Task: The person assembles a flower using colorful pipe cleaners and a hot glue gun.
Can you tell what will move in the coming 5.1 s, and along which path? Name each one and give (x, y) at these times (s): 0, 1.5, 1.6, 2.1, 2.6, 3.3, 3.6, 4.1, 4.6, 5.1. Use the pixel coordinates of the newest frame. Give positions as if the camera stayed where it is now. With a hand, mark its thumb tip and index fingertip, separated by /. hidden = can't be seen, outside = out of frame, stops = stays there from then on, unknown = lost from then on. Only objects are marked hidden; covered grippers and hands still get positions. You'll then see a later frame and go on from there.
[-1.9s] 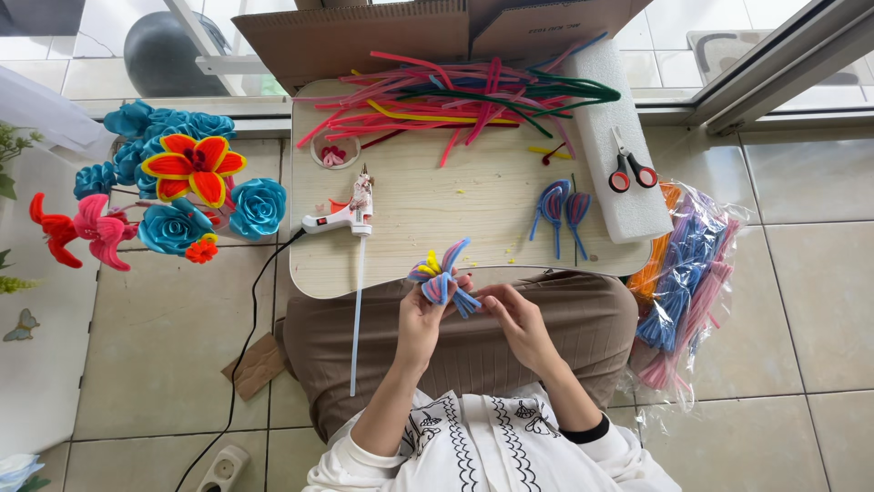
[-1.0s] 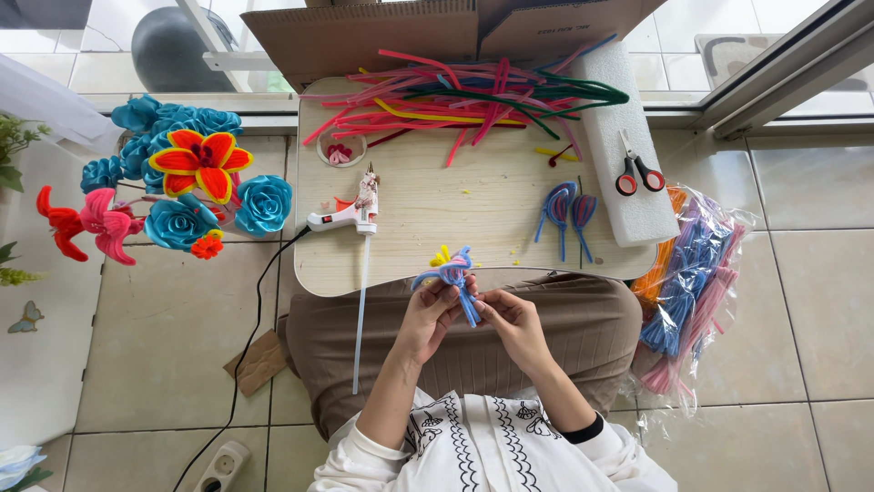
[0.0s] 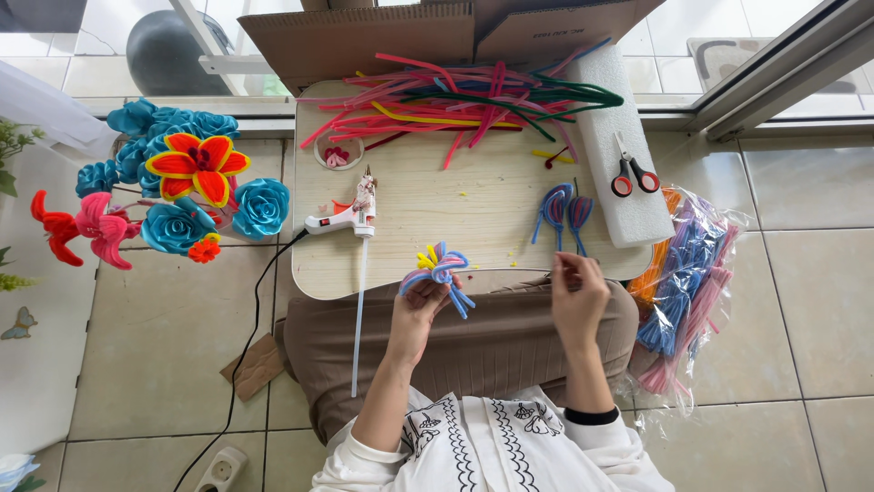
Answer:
blue and pink pipe cleaner flower: (437, 269) (420, 259) (418, 257) (410, 253) (410, 252) (439, 263) (444, 259) (450, 259) (459, 268) (458, 263)
thin dark stem wire: (576, 227) (548, 283) (521, 299) (480, 312) (471, 320) (467, 337) (467, 340) (468, 344) (474, 352) (457, 344)
left hand: (449, 285)/(454, 272) (430, 274)/(437, 260) (428, 272)/(435, 257) (422, 270)/(427, 256) (424, 272)/(426, 255) (458, 279)/(452, 273) (455, 282)/(447, 276) (456, 288)/(467, 281) (470, 305)/(471, 301) (470, 293)/(466, 286)
right hand: (557, 260)/(558, 257) (609, 267)/(599, 266) (569, 288)/(560, 289) (512, 338)/(506, 341) (492, 345)/(487, 345) (472, 309)/(468, 294) (452, 300)/(447, 299) (455, 307)/(453, 310) (467, 325)/(465, 326) (457, 307)/(456, 305)

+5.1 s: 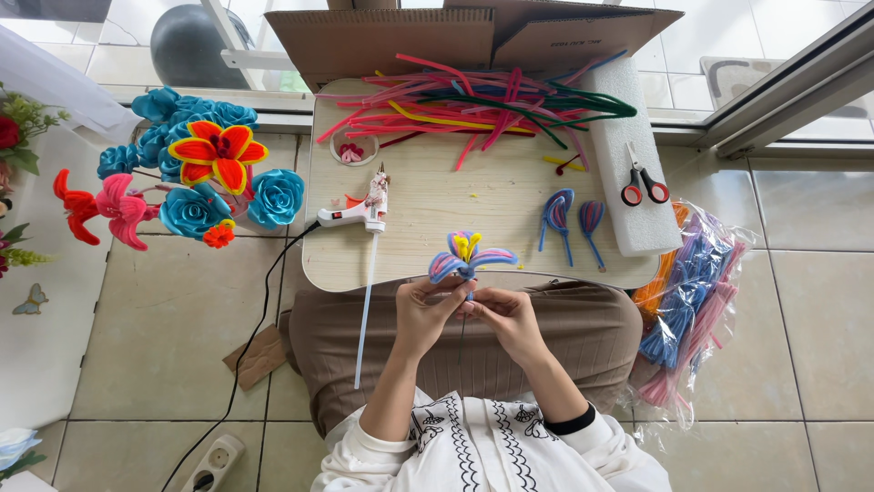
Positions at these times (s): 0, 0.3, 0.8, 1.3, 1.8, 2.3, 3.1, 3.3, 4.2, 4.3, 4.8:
blue and pink pipe cleaner flower: (466, 261) (471, 258) (469, 265) (450, 253) (451, 253) (458, 256) (465, 256) (462, 255) (468, 273) (469, 278) (483, 247)
left hand: (477, 291)/(472, 284) (458, 284)/(468, 276) (480, 293)/(486, 287) (462, 274)/(464, 267) (462, 277)/(464, 268) (471, 277)/(469, 271) (477, 279)/(474, 282) (473, 277)/(472, 279) (474, 293)/(471, 302) (475, 295)/(473, 303) (471, 286)/(475, 268)
right hand: (463, 305)/(461, 302) (471, 307)/(469, 308) (474, 319)/(471, 318) (462, 319)/(462, 318) (464, 319)/(464, 319) (461, 313)/(461, 302) (471, 293)/(468, 286) (469, 293)/(466, 287) (456, 312)/(465, 311) (456, 316)/(479, 320) (468, 292)/(473, 286)

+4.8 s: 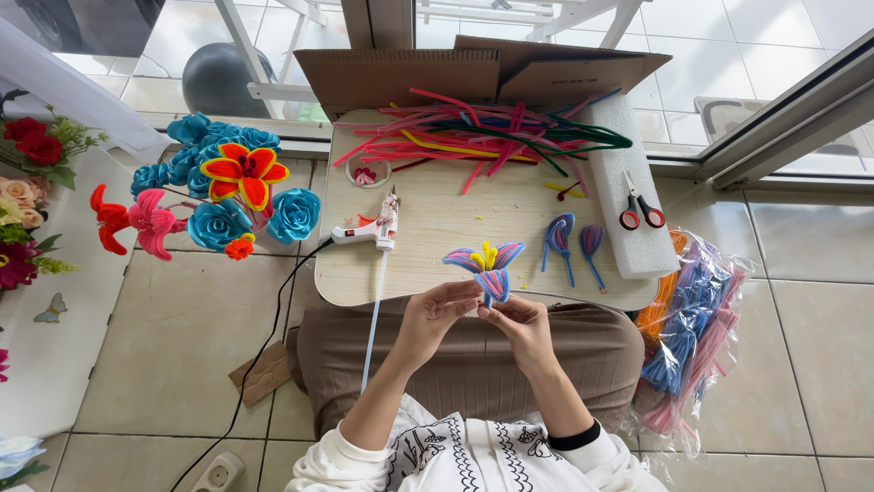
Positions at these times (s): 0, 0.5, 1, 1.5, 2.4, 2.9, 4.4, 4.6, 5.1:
blue and pink pipe cleaner flower: (489, 267) (482, 269) (480, 275) (486, 282) (494, 324) (486, 325) (466, 324) (467, 325) (453, 327)
left hand: (477, 303)/(481, 286) (487, 296)/(488, 287) (477, 293)/(481, 292) (479, 296)/(480, 297) (485, 318)/(490, 322) (482, 318)/(483, 323) (458, 313)/(461, 317) (458, 312)/(462, 318) (460, 316)/(458, 312)
right hand: (474, 310)/(479, 304) (471, 308)/(476, 310) (474, 308)/(480, 304) (472, 313)/(474, 306) (478, 321)/(485, 314) (479, 324)/(484, 313) (499, 347)/(510, 303) (497, 347)/(505, 305) (510, 344)/(517, 315)

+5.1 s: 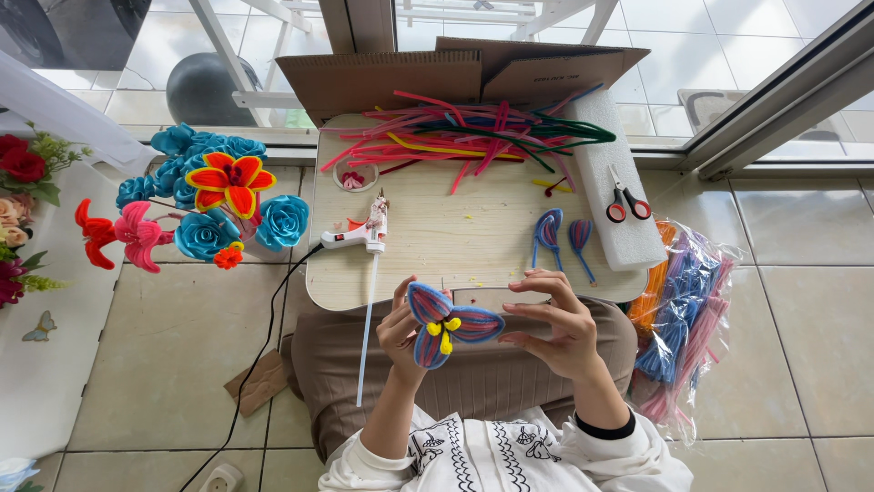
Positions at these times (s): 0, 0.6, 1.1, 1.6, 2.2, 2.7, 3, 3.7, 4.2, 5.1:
right hand: (502, 338)/(507, 309) (499, 331)/(501, 315) (499, 328)/(502, 314) (504, 323)/(508, 319) (513, 306)/(496, 318) (503, 342)/(487, 363) (484, 359)/(481, 377) (517, 320)/(505, 332) (514, 320)/(495, 327) (482, 345)/(490, 298)

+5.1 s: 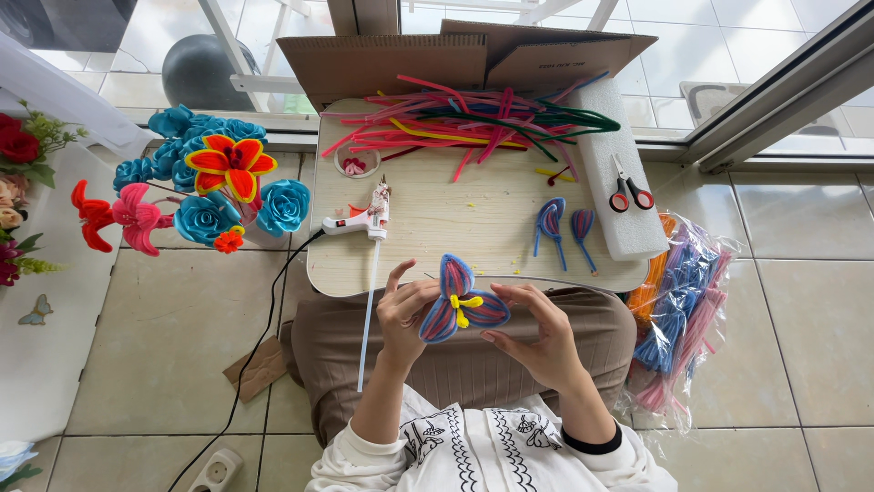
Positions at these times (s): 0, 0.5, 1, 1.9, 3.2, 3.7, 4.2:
blue and pink pipe cleaner flower: (459, 305) (460, 294) (455, 291) (459, 296) (452, 294) (449, 282) (445, 285)
left hand: (448, 295)/(453, 295) (447, 291)/(451, 292) (451, 288)/(446, 288) (448, 288)/(448, 287) (444, 290)/(442, 289) (443, 285)/(437, 286) (439, 291)/(432, 294)
right hand: (482, 333)/(491, 286) (493, 321)/(512, 269) (494, 314)/(475, 301) (481, 310)/(453, 310) (490, 306)/(456, 305) (464, 343)/(476, 304) (456, 330)/(491, 296)

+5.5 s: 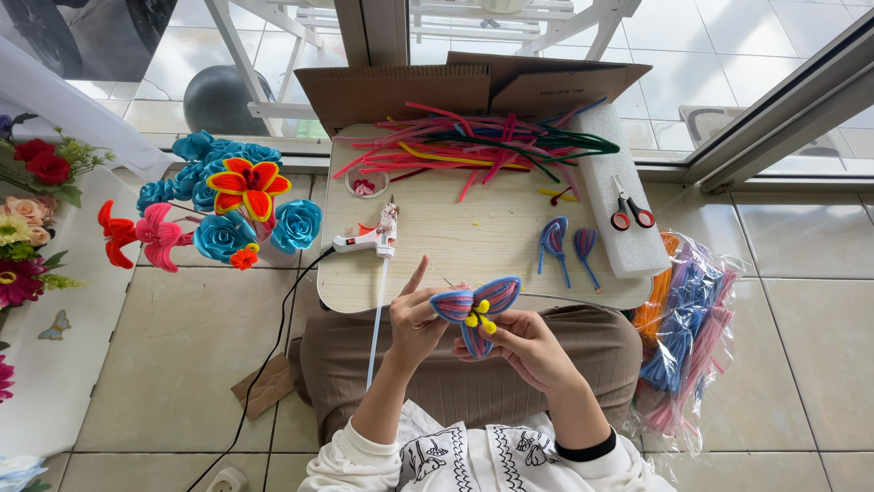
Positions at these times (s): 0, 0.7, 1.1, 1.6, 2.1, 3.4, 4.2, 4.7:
blue and pink pipe cleaner flower: (477, 310) (478, 311) (476, 308) (480, 307) (467, 293) (475, 311) (458, 299) (459, 301)
left hand: (464, 303)/(466, 301) (468, 305)/(468, 302) (466, 308)/(464, 306) (469, 310)/(466, 304) (466, 299)/(462, 299) (464, 313)/(461, 318) (452, 309)/(447, 322) (455, 307)/(452, 314)
right hand: (483, 329)/(464, 322) (485, 331)/(465, 321) (473, 360)/(464, 325) (459, 338)/(456, 334) (504, 330)/(497, 325) (539, 349)/(540, 333) (488, 344)/(502, 337) (487, 343)/(500, 337)

